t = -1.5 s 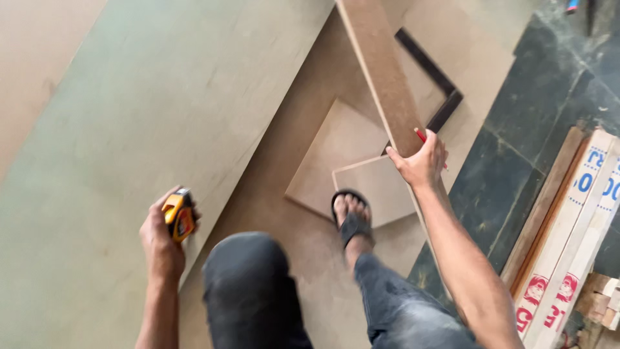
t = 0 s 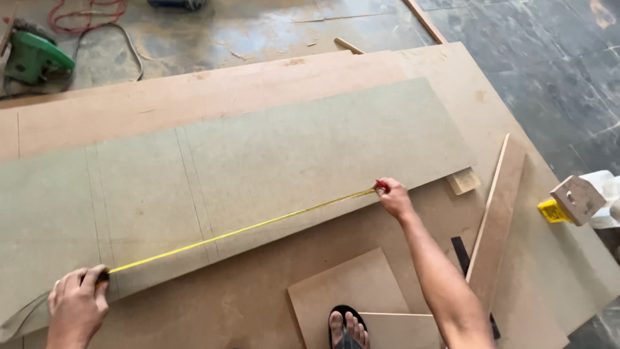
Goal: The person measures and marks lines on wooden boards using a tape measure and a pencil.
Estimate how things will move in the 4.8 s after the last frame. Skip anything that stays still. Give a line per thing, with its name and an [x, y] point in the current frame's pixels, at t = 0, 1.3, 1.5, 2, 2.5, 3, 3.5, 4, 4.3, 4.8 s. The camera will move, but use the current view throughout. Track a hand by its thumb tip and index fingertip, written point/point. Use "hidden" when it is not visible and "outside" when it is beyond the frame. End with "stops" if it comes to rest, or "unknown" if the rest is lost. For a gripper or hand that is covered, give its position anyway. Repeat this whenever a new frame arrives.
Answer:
yellow and black tape measure: [101, 277] [144, 271] [144, 269] [154, 268] [166, 274] [116, 294] [134, 284] [144, 280] stops
red carpenter pencil: [382, 184] [426, 101] [291, 205] [360, 142] [321, 207] [373, 179] [331, 201] [315, 201] stops
left hand: [106, 284]/[104, 266] [197, 237]/[195, 230] [198, 236]/[195, 228] [208, 237]/[209, 226] [219, 244]/[217, 237] [197, 257]/[174, 251] [231, 239]/[227, 233] [232, 233]/[228, 231] [236, 231]/[232, 227] [238, 232]/[234, 229]
right hand: [378, 187]/[375, 185] [421, 90]/[438, 52] [267, 196]/[250, 190] [341, 136]/[363, 113] [309, 204]/[307, 197] [368, 178]/[365, 178] [317, 196]/[317, 196] [306, 199]/[305, 198] stops

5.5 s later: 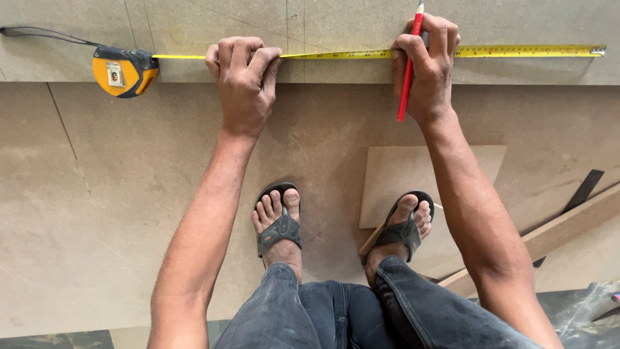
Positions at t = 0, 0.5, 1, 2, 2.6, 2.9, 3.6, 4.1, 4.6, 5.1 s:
red carpenter pencil: [410, 63] [447, 62] [415, 60] [413, 57] [407, 56] [407, 57] [405, 58] [406, 59] [420, 92] [478, 83]
left hand: [282, 56]/[279, 52] [214, 56]/[214, 52] [282, 55]/[275, 47] [288, 53]/[283, 45] [286, 44]/[283, 41] [285, 43]/[282, 41] [284, 45]/[280, 43] [280, 46]/[281, 43] [279, 50]/[278, 47] [274, 55]/[273, 52]
right hand: [400, 47]/[397, 45] [434, 52]/[435, 49] [399, 47]/[400, 45] [400, 44]/[401, 43] [392, 40]/[397, 39] [389, 39]/[396, 35] [388, 38]/[396, 39] [391, 39]/[396, 36] [407, 79]/[397, 59] [437, 67]/[435, 59]

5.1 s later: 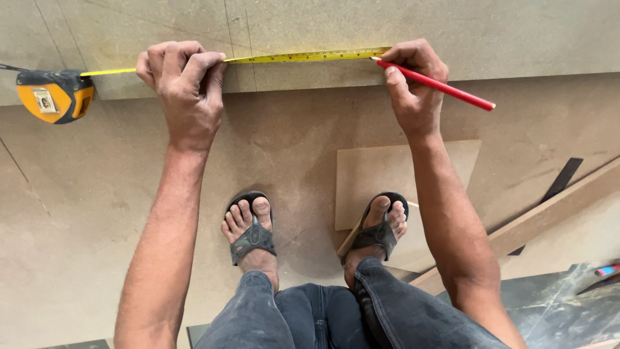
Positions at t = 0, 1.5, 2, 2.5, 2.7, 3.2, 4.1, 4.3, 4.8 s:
yellow and black tape measure: [54, 96] [48, 92] [35, 80] [49, 84] [48, 80] [96, 86] stops
red carpenter pencil: [434, 83] [342, 86] [538, 88] [373, 77] [334, 79] [297, 74] stops
left hand: [224, 61]/[222, 58] [221, 68]/[216, 64] [160, 72]/[138, 48] [157, 64]/[152, 60] [172, 62]/[167, 54] [218, 60]/[209, 51] [215, 60]/[210, 54] stops
right hand: [393, 68]/[390, 60] [330, 63]/[323, 42] [530, 72]/[525, 68] [354, 51]/[356, 49] [315, 55]/[316, 51] [279, 53]/[277, 49] stops

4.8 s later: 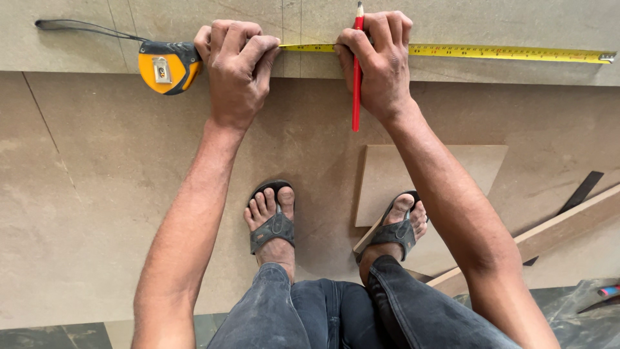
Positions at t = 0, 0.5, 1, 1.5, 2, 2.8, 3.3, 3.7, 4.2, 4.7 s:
red carpenter pencil: [357, 68] [457, 89] [503, 83] [419, 93] [380, 99] [487, 83] [486, 70] [487, 74] [479, 75] [478, 73]
left hand: [277, 50]/[276, 43] [269, 51]/[269, 48] [257, 54]/[260, 51] [262, 48]/[264, 46] [266, 48]/[268, 47] [259, 48]/[262, 45] [260, 48]/[264, 48] stops
right hand: [340, 45]/[341, 41] [437, 61]/[429, 41] [452, 65]/[452, 61] [391, 77]/[389, 66] [370, 91]/[359, 70] [458, 66]/[453, 57] [449, 57]/[447, 51] [450, 61]/[447, 52] [443, 62]/[438, 55] [442, 62]/[437, 55]

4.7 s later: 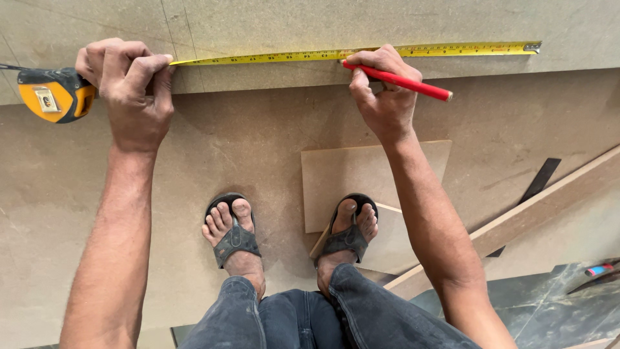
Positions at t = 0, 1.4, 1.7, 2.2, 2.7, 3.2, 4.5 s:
yellow and black tape measure: [54, 94] [49, 94] [45, 95] [47, 95] [45, 95] [41, 90] outside
red carpenter pencil: [397, 80] [412, 77] [412, 75] [410, 78] [411, 78] [412, 74] outside
left hand: [167, 67]/[170, 69] [161, 65]/[166, 67] [157, 71]/[162, 68] [158, 72]/[163, 70] [157, 72]/[163, 69] [156, 65]/[160, 64] outside
right hand: [360, 69]/[351, 62] [372, 68]/[367, 60] [372, 67]/[365, 60] [371, 68]/[363, 61] [372, 66]/[364, 61] [372, 66]/[363, 61] outside

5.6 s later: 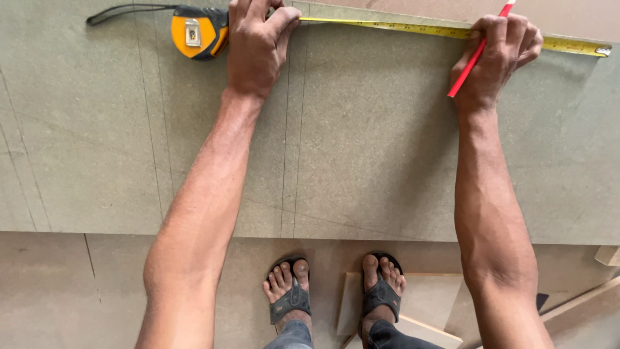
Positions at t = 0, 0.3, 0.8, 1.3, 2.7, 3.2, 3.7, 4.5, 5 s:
yellow and black tape measure: [199, 32] [196, 29] [198, 31] [197, 33] [187, 37] [189, 42] [186, 38] [180, 40] [180, 39]
red carpenter pencil: [480, 49] [478, 52] [479, 54] [475, 54] hidden [488, 53] [477, 57] [469, 54] [467, 56]
left hand: [298, 18]/[295, 12] [292, 19]/[294, 8] [293, 18]/[296, 7] [294, 17]/[298, 12] [273, 28]/[280, 21] [274, 35]/[276, 32] [272, 31]/[275, 28] [268, 30]/[269, 26] [267, 31]/[268, 27]

